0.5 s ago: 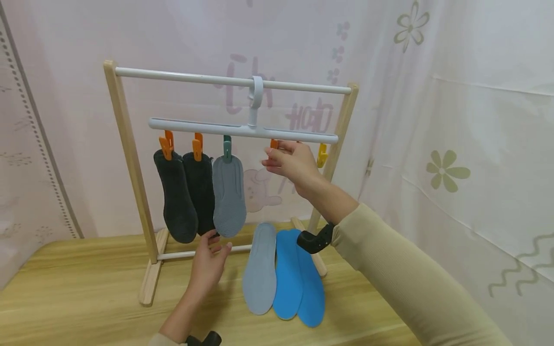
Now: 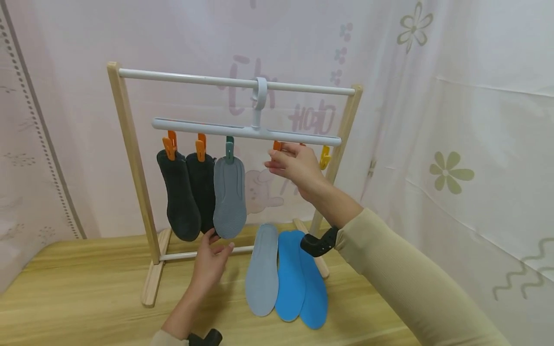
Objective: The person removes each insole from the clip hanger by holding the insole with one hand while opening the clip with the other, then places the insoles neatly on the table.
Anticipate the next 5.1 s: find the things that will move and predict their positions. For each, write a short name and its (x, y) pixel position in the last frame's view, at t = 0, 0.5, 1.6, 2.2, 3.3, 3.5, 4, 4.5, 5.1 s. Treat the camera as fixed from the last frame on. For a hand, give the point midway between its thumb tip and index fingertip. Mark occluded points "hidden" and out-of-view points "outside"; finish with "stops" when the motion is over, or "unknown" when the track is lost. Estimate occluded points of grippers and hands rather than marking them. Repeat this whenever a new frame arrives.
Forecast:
light gray insole: (229, 197) (236, 207) (234, 209) (233, 210) (235, 212) (234, 212) (235, 212) (229, 227) (240, 257)
left hand: (232, 236) (241, 238) (244, 242) (244, 242) (246, 244) (245, 243) (245, 245) (238, 263) (248, 289)
right hand: (281, 149) (281, 149) (284, 158) (262, 171) (238, 143) stops

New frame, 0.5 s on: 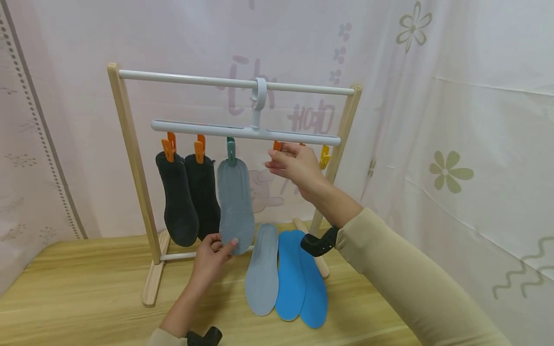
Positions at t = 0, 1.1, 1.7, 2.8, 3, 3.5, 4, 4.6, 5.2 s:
light gray insole: (235, 207) (234, 209) (233, 210) (235, 212) (234, 212) (235, 212) (229, 227) (240, 257) (245, 260)
left hand: (241, 238) (244, 241) (244, 242) (246, 243) (245, 243) (245, 245) (238, 263) (248, 289) (253, 291)
right hand: (280, 149) (284, 158) (262, 171) (237, 144) (239, 144) (240, 141) (239, 141) stops

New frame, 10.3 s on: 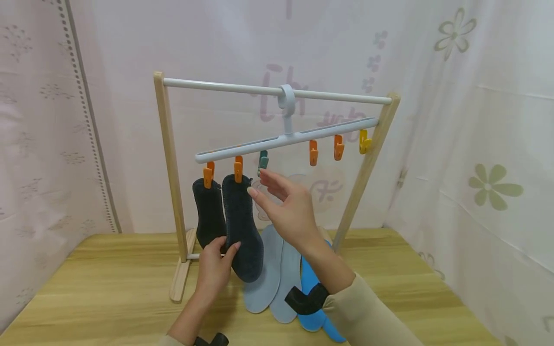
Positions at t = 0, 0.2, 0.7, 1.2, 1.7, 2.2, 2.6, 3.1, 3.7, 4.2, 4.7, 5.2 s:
black fleece insole: (241, 228) (242, 228) (244, 229) (244, 231) (242, 230) (244, 240) (247, 247) (246, 258) (250, 267) (249, 272) stops
left hand: (249, 244) (249, 244) (250, 246) (251, 246) (250, 246) (249, 255) (250, 262) (254, 265) (255, 273) (256, 274) (244, 267) (216, 232)
right hand: (265, 180) (258, 175) (250, 165) (245, 159) (246, 157) (247, 157) (248, 159) (250, 161) (249, 161) (249, 162) stops

